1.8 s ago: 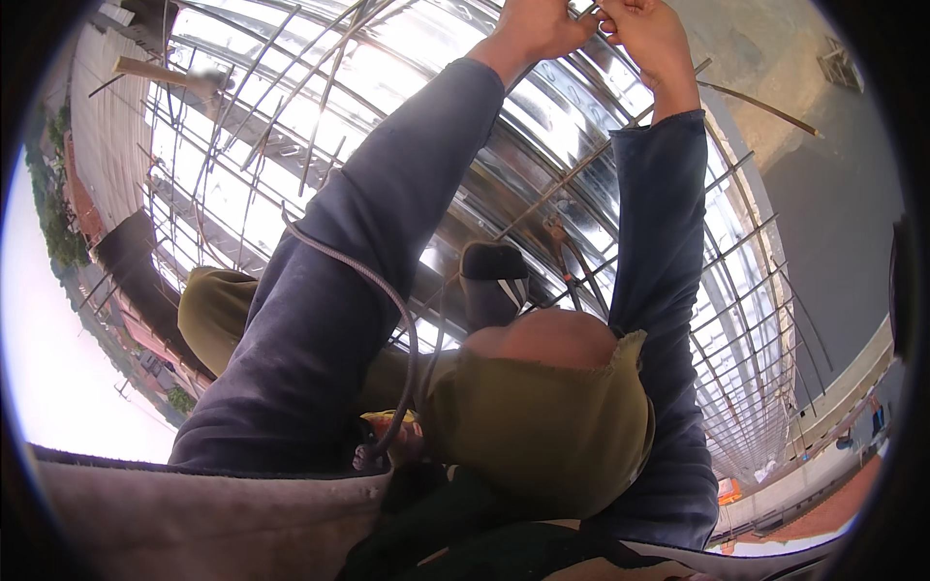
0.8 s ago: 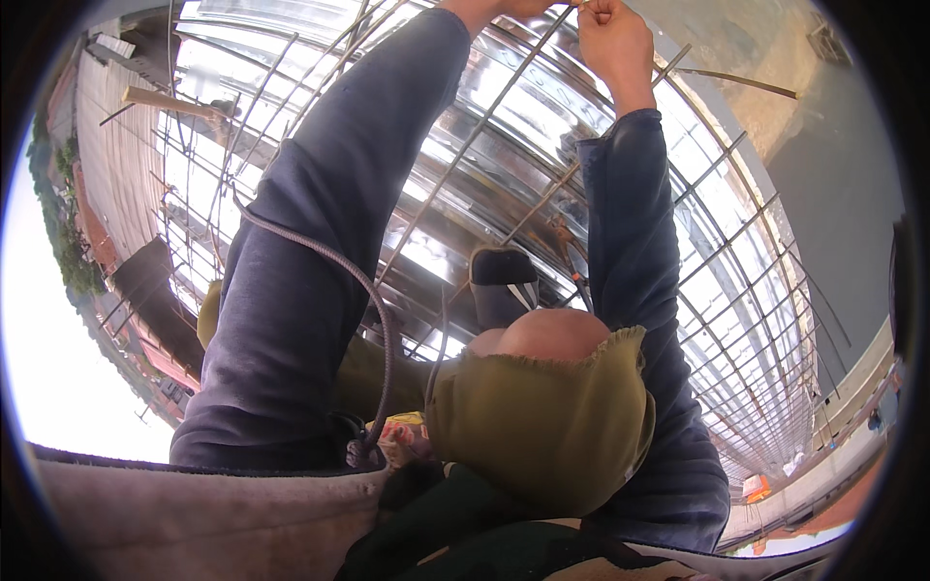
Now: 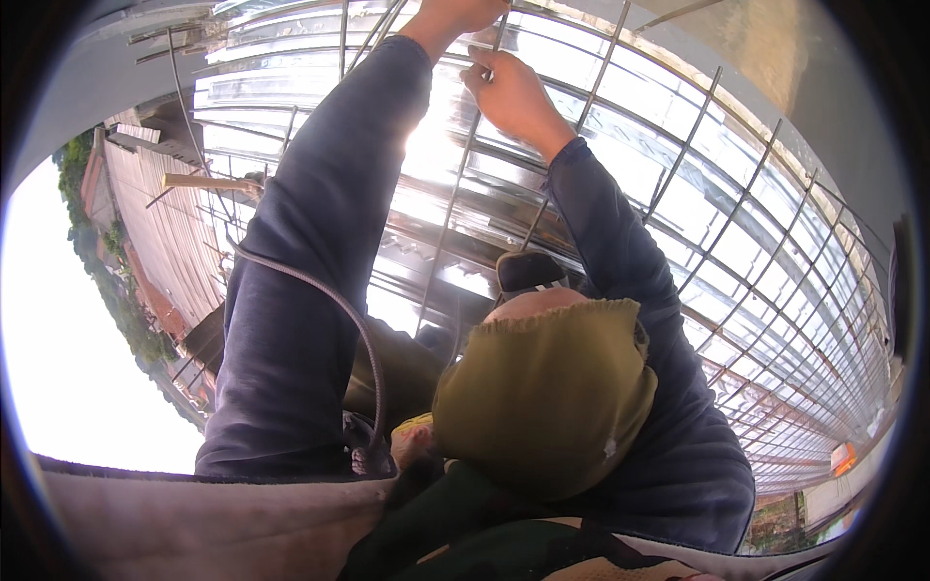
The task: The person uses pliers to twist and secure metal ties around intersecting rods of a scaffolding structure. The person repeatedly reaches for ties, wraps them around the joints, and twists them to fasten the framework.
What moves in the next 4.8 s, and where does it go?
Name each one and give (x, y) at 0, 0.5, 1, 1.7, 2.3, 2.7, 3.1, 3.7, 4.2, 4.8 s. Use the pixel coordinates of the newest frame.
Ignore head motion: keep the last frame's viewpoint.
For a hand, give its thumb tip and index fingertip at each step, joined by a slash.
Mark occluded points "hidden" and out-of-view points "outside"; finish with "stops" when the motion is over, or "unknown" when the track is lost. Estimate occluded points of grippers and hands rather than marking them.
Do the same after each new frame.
pliers with orange-banded handles: (572, 249) (572, 249) (580, 243) outside outside (510, 3) outside (528, 4) outside (509, 7)
left hand: outside (492, 6)/(503, 2) (497, 97)/(470, 70) (497, 79)/(489, 70) (497, 76)/(487, 72) (500, 80)/(493, 76) (503, 85)/(496, 78) (497, 81)/(490, 74) stops
right hand: (466, 73)/(475, 52) (601, 258)/(616, 236) (616, 266)/(625, 255) outside outside outside outside (633, 14)/outside outside (587, 13)/outside

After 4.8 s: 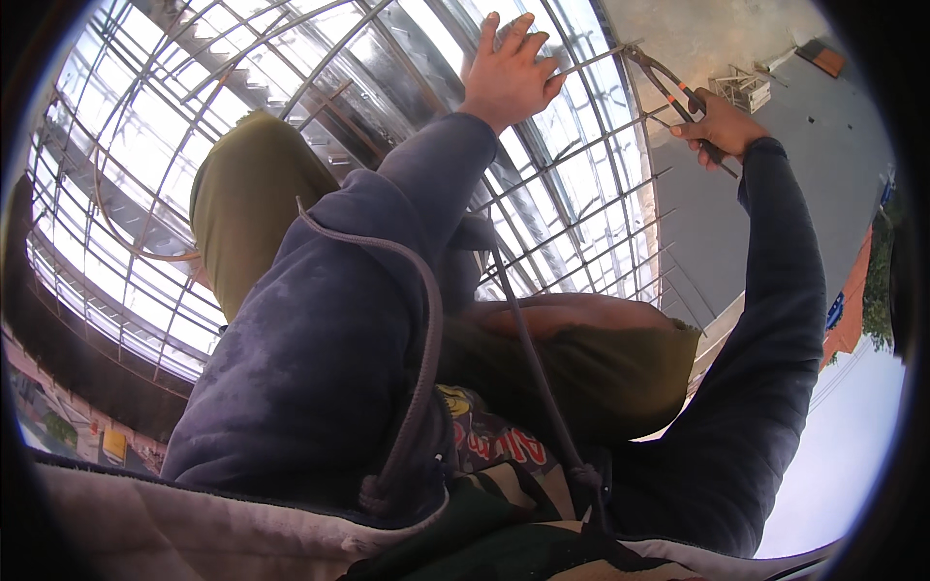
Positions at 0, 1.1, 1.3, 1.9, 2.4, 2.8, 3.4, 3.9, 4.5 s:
pliers with orange-banded handles: (666, 84) (672, 71) (673, 74) (668, 63) (664, 77) (570, 261) hidden hidden hidden
bunch of curved steel rods: (250, 49) (250, 49) (250, 49) (250, 49) (250, 49) (250, 49) (236, 38) (112, 192) (140, 171)
left hand: (561, 74)/(551, 60) (566, 75)/(554, 60) (567, 74)/(556, 59) (564, 72)/(554, 57) (566, 74)/(562, 50) (345, 5)/outside outside (166, 121)/(161, 117) (139, 185)/(130, 173)
right hand: (674, 116)/(694, 121) (715, 99)/(719, 90) (710, 97)/(715, 95) (689, 86)/(712, 83) (674, 110)/(698, 113) (558, 279)/(552, 289) (504, 294)/(506, 300) (525, 268)/(534, 271) outside/(382, 21)

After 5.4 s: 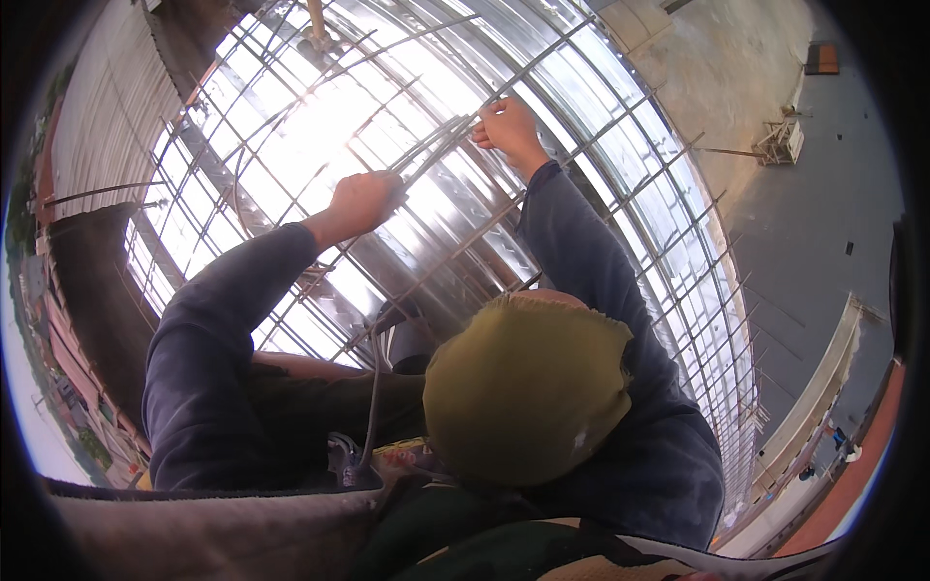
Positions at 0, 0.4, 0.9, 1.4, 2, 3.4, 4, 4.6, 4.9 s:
bunch of curved steel rods: (375, 186) (387, 173) (388, 162) (361, 184) (315, 167) (350, 155) (350, 155) hidden hidden
left hand: (401, 198)/(395, 189) (417, 182)/(410, 176) (417, 165)/(411, 159) (382, 184)/(373, 166) (330, 167)/(324, 161) (468, 451)/(457, 458) (282, 321)/(281, 320) (591, 133)/(614, 111) (533, 134)/(559, 117)
right hand: (480, 108)/(487, 112) (489, 98)/(503, 93) (497, 94)/(501, 94) (502, 91)/(510, 85) (513, 123)/(524, 110) (415, 30)/(410, 25) (605, 131)/(612, 113) (466, 452)/(475, 456) (551, 469)/(560, 477)

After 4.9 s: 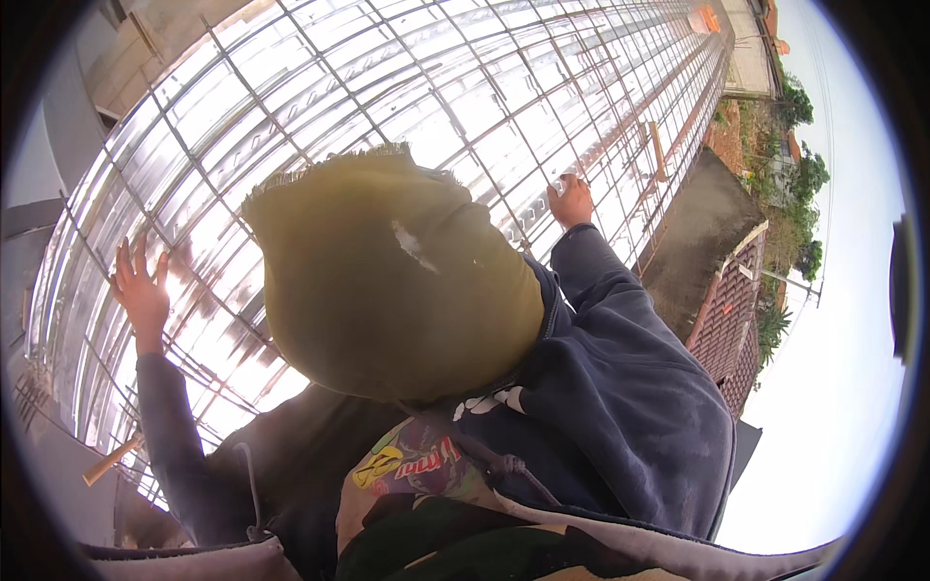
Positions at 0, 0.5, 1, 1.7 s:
thin wire tie: hidden hidden (625, 86) outside
left hand: (160, 256)/(141, 234) (117, 324)/(100, 311) (133, 244)/(121, 227) unknown
right hand: (550, 189)/(564, 178) (570, 111)/(590, 104) (618, 84)/(617, 94) outside

